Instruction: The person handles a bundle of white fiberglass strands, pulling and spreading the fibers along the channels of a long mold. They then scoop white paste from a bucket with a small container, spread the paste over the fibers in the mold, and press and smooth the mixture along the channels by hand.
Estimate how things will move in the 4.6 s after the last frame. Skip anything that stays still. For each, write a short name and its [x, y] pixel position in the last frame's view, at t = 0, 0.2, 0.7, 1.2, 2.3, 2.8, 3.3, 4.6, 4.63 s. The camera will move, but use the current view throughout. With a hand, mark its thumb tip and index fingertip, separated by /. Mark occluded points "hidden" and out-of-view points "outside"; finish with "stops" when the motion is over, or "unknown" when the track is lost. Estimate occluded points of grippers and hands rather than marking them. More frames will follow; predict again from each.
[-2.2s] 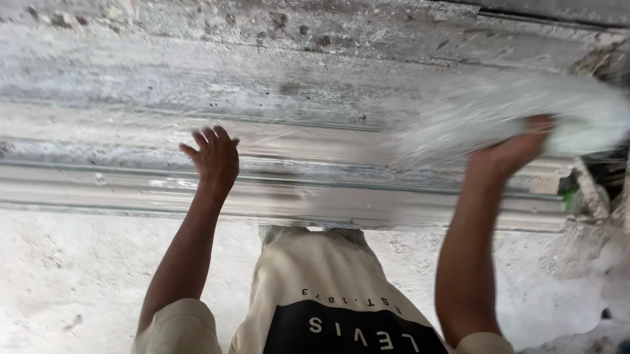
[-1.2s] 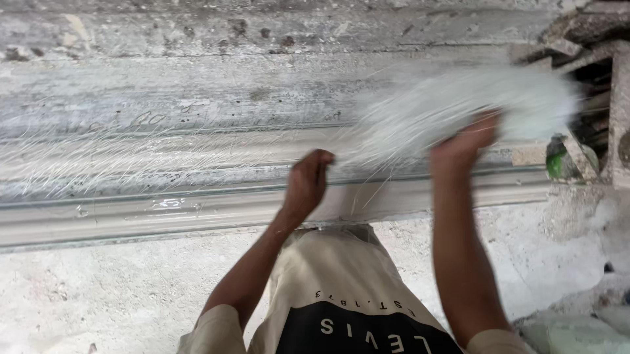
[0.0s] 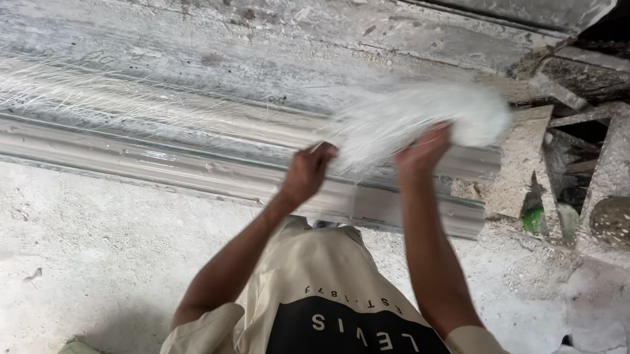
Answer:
bundle of white fiberglass strands: [423, 116] [541, 100] [469, 123] [427, 136] [566, 142] [626, 119] [603, 149] [562, 167] [572, 169]
left hand: [320, 154]/[329, 149] [260, 122]/[262, 124] [309, 146]/[316, 146] [346, 165]/[343, 169] [341, 141]/[332, 133] [359, 141]/[354, 141] [414, 163]/[417, 164] [480, 185]/[478, 181] [477, 181]/[474, 181]
right hand: [457, 122]/[446, 110] [571, 122]/[556, 102] [501, 143]/[487, 131] [461, 149]/[445, 133] [588, 157]/[571, 131] outside outside/[606, 140] [594, 181]/[571, 151] [601, 181]/[578, 150]

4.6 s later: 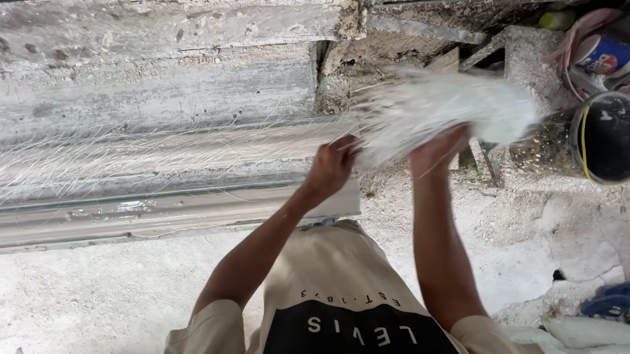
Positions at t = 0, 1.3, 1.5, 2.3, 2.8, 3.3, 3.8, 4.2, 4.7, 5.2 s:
bundle of white fiberglass strands: [448, 110] [509, 89] [567, 74] [502, 48] [441, 39] [230, 95] [72, 182] outside outside outside
left hand: [358, 150]/[360, 151] [331, 137]/[332, 140] [308, 134]/[302, 133] [246, 145]/[252, 141] [151, 135]/[148, 136] [73, 208]/[100, 202] outside outside outside outside
right hand: [484, 114]/[462, 88] [537, 100]/[520, 71] [624, 97]/[615, 45] [534, 59]/[522, 22] [456, 40]/[442, 10] [234, 80]/[226, 72] [49, 168]/[45, 157] outside outside outside

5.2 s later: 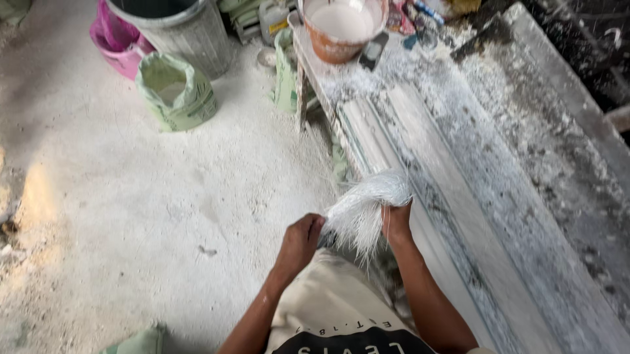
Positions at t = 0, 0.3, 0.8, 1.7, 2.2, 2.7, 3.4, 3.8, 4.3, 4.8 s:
bundle of white fiberglass strands: [370, 199] [381, 170] [424, 213] [393, 205] [488, 346] [395, 205] [401, 242] [520, 352] [432, 271] [444, 310]
left hand: [321, 220]/[321, 222] [330, 178]/[330, 178] [341, 137]/[347, 139] [351, 174]/[364, 170] [342, 121]/[345, 123] [337, 156]/[351, 158] [351, 151]/[363, 148] [360, 161]/[363, 165] [363, 205]/[370, 209] [385, 221]/[387, 207]
right hand: [380, 189]/[387, 176] [398, 165]/[402, 156] [441, 236]/[451, 236] [406, 242]/[411, 230] outside/[492, 333] [409, 233]/[414, 215] [417, 276]/[424, 255] outside/[537, 344] [452, 295]/[458, 268] outside/[469, 329]

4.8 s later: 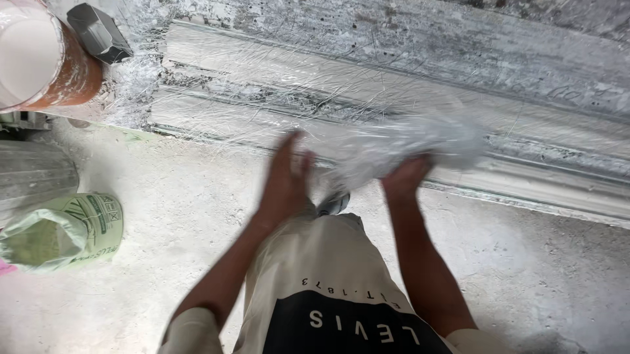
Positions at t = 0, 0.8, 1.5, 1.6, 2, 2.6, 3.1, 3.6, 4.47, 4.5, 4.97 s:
bundle of white fiberglass strands: [413, 144] [451, 157] [513, 156] [614, 153] [511, 169] [608, 190] outside outside outside outside outside
left hand: [302, 156]/[293, 142] [351, 181]/[360, 174] [383, 180]/[391, 174] [369, 166]/[372, 164] [445, 195]/[449, 177] [411, 175]/[406, 155] [405, 169]/[406, 157] [495, 189]/[493, 188] [484, 182]/[488, 178] [479, 178]/[481, 173] outside
right hand: [461, 152]/[440, 135] [494, 167]/[481, 143] [528, 159]/[506, 144] [603, 154]/[579, 137] [504, 163]/[516, 149] [613, 188]/[593, 173] outside outside outside outside outside

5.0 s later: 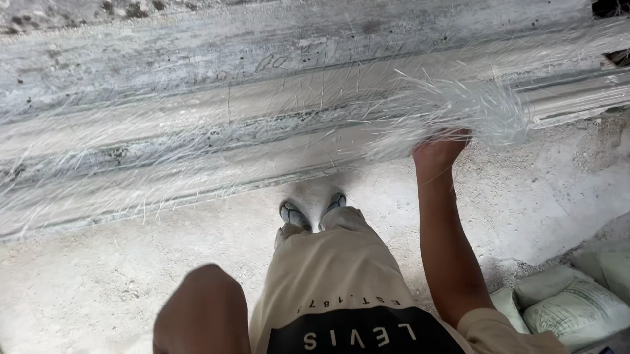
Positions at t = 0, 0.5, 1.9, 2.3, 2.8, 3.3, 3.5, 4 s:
bundle of white fiberglass strands: [458, 114] [460, 100] [465, 87] [480, 72] [533, 58] [456, 104] [556, 63] [480, 86]
left hand: outside outside [352, 161]/[352, 160] [287, 159]/[267, 146] [323, 154]/[324, 154] [393, 160]/[396, 152] [345, 151]/[345, 152] [437, 152]/[433, 147]
right hand: [472, 124]/[454, 112] [476, 103]/[455, 93] [475, 89]/[456, 85] [476, 83]/[463, 77] [543, 62]/[521, 54] [469, 107]/[449, 103] [535, 60]/[530, 55] [501, 87]/[478, 70]

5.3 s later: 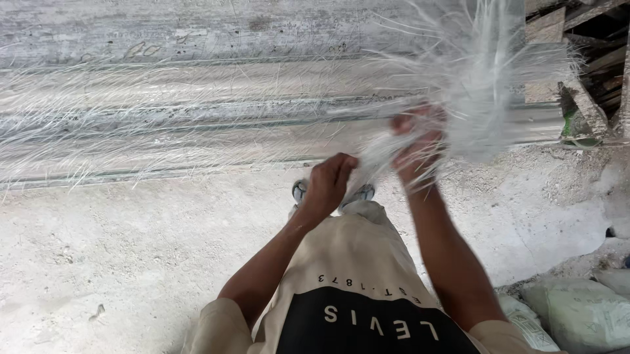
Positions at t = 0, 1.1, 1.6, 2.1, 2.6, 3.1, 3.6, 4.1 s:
bundle of white fiberglass strands: [463, 108] outside outside [559, 105] [626, 88] outside outside outside
left hand: [349, 159]/[351, 161] [316, 149]/[294, 145] [384, 143]/[378, 148] [433, 150]/[432, 151] [422, 140]/[413, 126] [426, 134]/[426, 136] [498, 145]/[493, 147] [518, 141]/[507, 124]
right hand: [449, 115]/[426, 112] [615, 53]/[590, 45] outside/[597, 68] [534, 102]/[519, 93] [608, 82]/[580, 73] outside outside/[616, 77] outside/[622, 102]

